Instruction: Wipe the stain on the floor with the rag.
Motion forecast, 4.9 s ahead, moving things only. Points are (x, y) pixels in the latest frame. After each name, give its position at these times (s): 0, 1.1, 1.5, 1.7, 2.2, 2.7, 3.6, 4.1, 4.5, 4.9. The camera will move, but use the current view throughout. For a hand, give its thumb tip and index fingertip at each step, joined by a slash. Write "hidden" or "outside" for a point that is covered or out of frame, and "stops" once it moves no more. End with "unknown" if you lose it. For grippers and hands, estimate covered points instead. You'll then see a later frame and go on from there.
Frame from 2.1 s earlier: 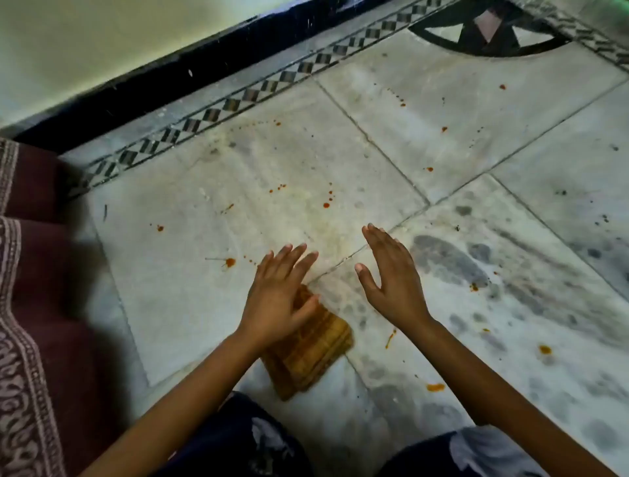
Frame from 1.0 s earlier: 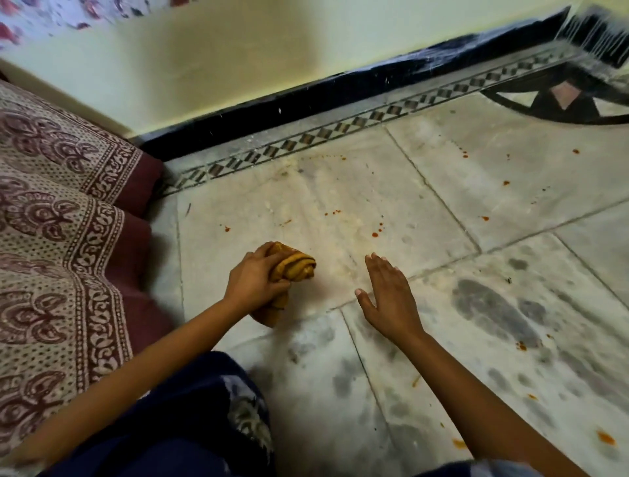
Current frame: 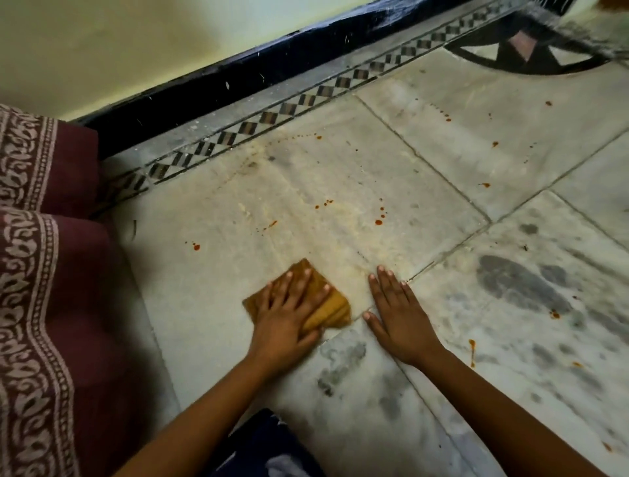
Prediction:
mustard-yellow rag: (298, 300) (249, 300) (269, 284) (228, 291) (192, 287) (187, 277) (244, 222) (269, 224) (243, 213) (236, 226)
left hand: (321, 326)/(327, 283) (275, 326)/(280, 284) (299, 306)/(301, 265) (253, 305)/(251, 264) (215, 296)/(204, 259) (208, 287)/(201, 250) (273, 222)/(267, 197) (297, 227)/(291, 199) (266, 205)/(253, 183) (255, 236)/(257, 206)
right hand: (366, 304)/(374, 276) (342, 291)/(350, 261) (342, 292)/(349, 259) (341, 289)/(348, 257) (310, 264)/(316, 235) (310, 263)/(316, 233) (310, 263)/(316, 233) (336, 260)/(346, 234) (335, 251)/(347, 222) (327, 240)/(345, 211)

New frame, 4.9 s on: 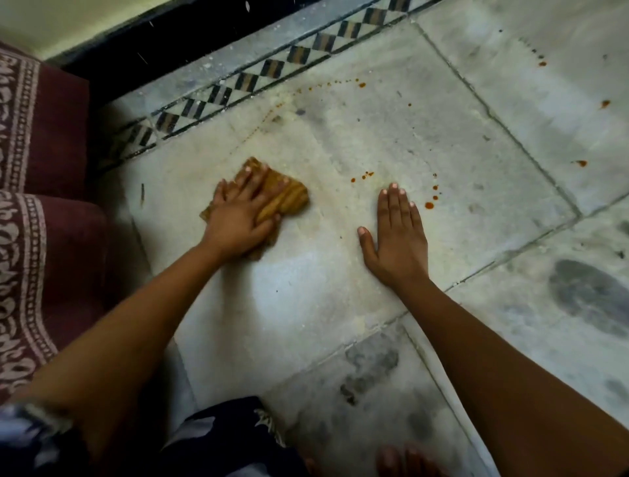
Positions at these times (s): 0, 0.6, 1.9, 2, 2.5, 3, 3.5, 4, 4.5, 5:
mustard-yellow rag: (255, 204) (223, 176) (323, 130) (317, 153) (330, 141) (344, 123) (367, 100) (407, 83) (368, 100) (341, 157)
left hand: (277, 215)/(281, 176) (247, 175)/(234, 144) (350, 141)/(345, 102) (340, 169)/(338, 128) (349, 150)/(346, 114) (364, 130)/(364, 98) (396, 108)/(390, 75) (436, 89)/(434, 60) (399, 102)/(389, 67) (375, 157)/(360, 126)
right hand: (363, 224)/(388, 189) (363, 225)/(387, 190) (364, 227)/(389, 193) (364, 226)/(391, 193) (455, 205)/(489, 180) stops

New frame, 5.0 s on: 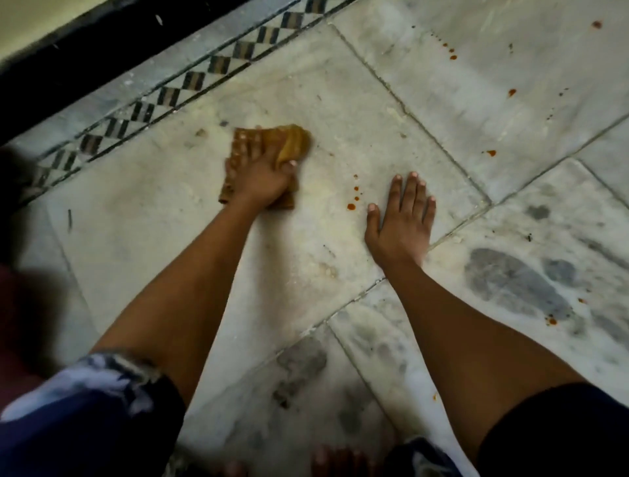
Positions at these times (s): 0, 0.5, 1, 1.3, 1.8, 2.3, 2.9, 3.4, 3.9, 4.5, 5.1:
mustard-yellow rag: (264, 165) (288, 214) (296, 169) (306, 184) (324, 188) (307, 203) (342, 132) (320, 169) (322, 257) (298, 250) (290, 275)
left hand: (296, 163)/(281, 133) (314, 226)/(301, 183) (321, 172)/(312, 135) (321, 189)/(320, 149) (337, 193)/(338, 156) (321, 214)/(325, 179) (365, 137)/(360, 105) (333, 184)/(342, 149) (333, 283)/(353, 247) (307, 279)/(330, 243) (308, 302)/(328, 261)
right hand: (375, 204)/(403, 176) (373, 204)/(402, 175) (377, 203)/(404, 176) (394, 217)/(427, 186) (404, 215)/(429, 185) (416, 226)/(450, 198) (417, 223)/(452, 198) (423, 221)/(457, 196) (428, 221)/(460, 195) (424, 223)/(454, 197) (410, 240)/(444, 212)

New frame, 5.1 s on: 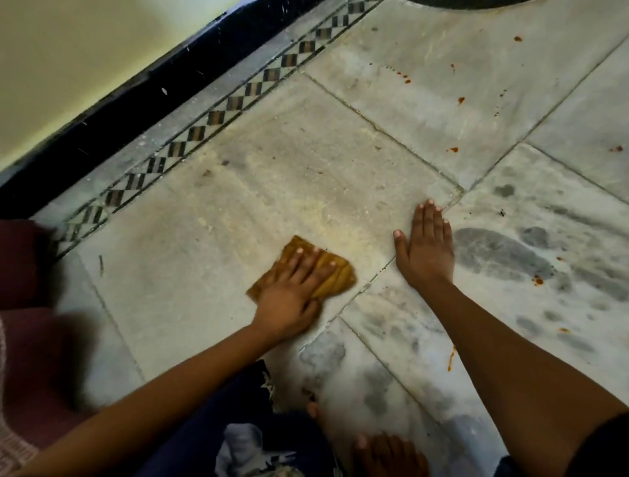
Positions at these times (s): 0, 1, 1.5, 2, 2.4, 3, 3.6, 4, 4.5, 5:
mustard-yellow rag: (301, 277) (399, 144) (453, 100) (439, 125) (427, 109) (438, 79) (435, 88) (390, 61) (373, 56) (377, 33)
left hand: (320, 299)/(332, 260) (409, 111)/(416, 117) (469, 90)/(471, 70) (462, 124)/(462, 100) (445, 109)/(445, 82) (458, 86)/(459, 61) (455, 98)/(454, 75) (411, 64)/(403, 44) (394, 57)/(387, 35) (399, 28)/(386, 12)
right hand: (399, 231)/(424, 204) (508, 174)/(533, 147) (511, 155)/(531, 131) (510, 146)/(534, 129) (507, 137)/(534, 120) (504, 138)/(532, 120) (501, 140)/(530, 120) (503, 139)/(530, 119) (475, 135)/(518, 121) (475, 133)/(519, 122)

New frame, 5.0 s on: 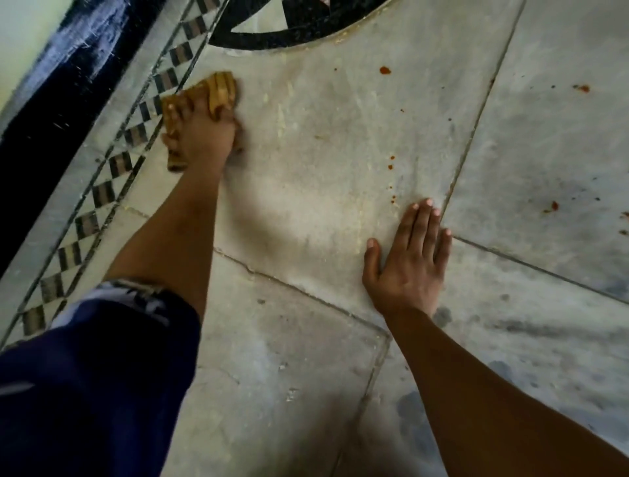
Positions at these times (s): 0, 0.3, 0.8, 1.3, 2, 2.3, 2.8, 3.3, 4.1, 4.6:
mustard-yellow rag: (202, 118) (240, 166) (302, 165) (316, 163) (318, 58) (370, 106) (403, 115) (445, 113) (400, 79) (386, 140)
left hand: (227, 105)/(201, 84) (257, 179)/(248, 140) (324, 184)/(323, 147) (341, 174)/(337, 135) (342, 49)/(335, 25) (392, 118)/(393, 86) (425, 130)/(431, 91) (467, 137)/(477, 104) (425, 84)/(422, 58) (418, 143)/(413, 111)
right hand: (376, 238)/(423, 205) (377, 237)/(424, 205) (376, 237)/(421, 205) (429, 195)/(465, 156) (426, 192)/(457, 158) (426, 192)/(456, 159) (427, 192)/(463, 159) (427, 192)/(469, 161) (429, 192)/(471, 156) (448, 184)/(482, 155)

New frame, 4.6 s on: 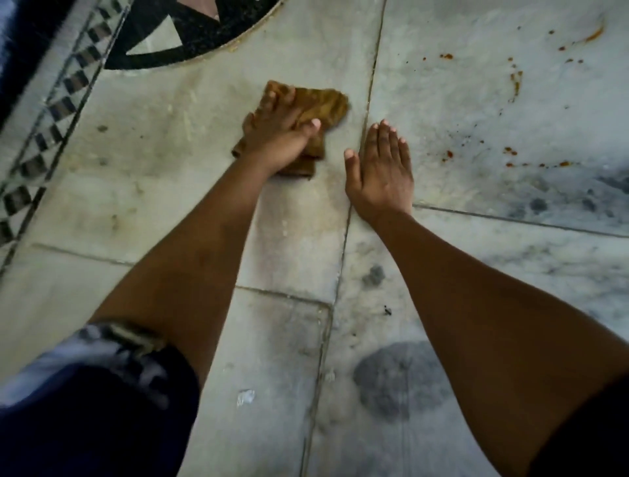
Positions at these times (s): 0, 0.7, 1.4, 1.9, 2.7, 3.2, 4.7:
mustard-yellow rag: (292, 126) (282, 211) (272, 185) (285, 158) (561, 283) hidden outside
left hand: (319, 122)/(310, 96) (309, 230)/(304, 183) (298, 197)/(288, 160) (305, 163)/(301, 127) (566, 203)/(619, 243) unknown
right hand: (352, 150)/(378, 122) (359, 167)/(378, 136) (355, 170)/(376, 136) (359, 167)/(377, 137) outside unknown

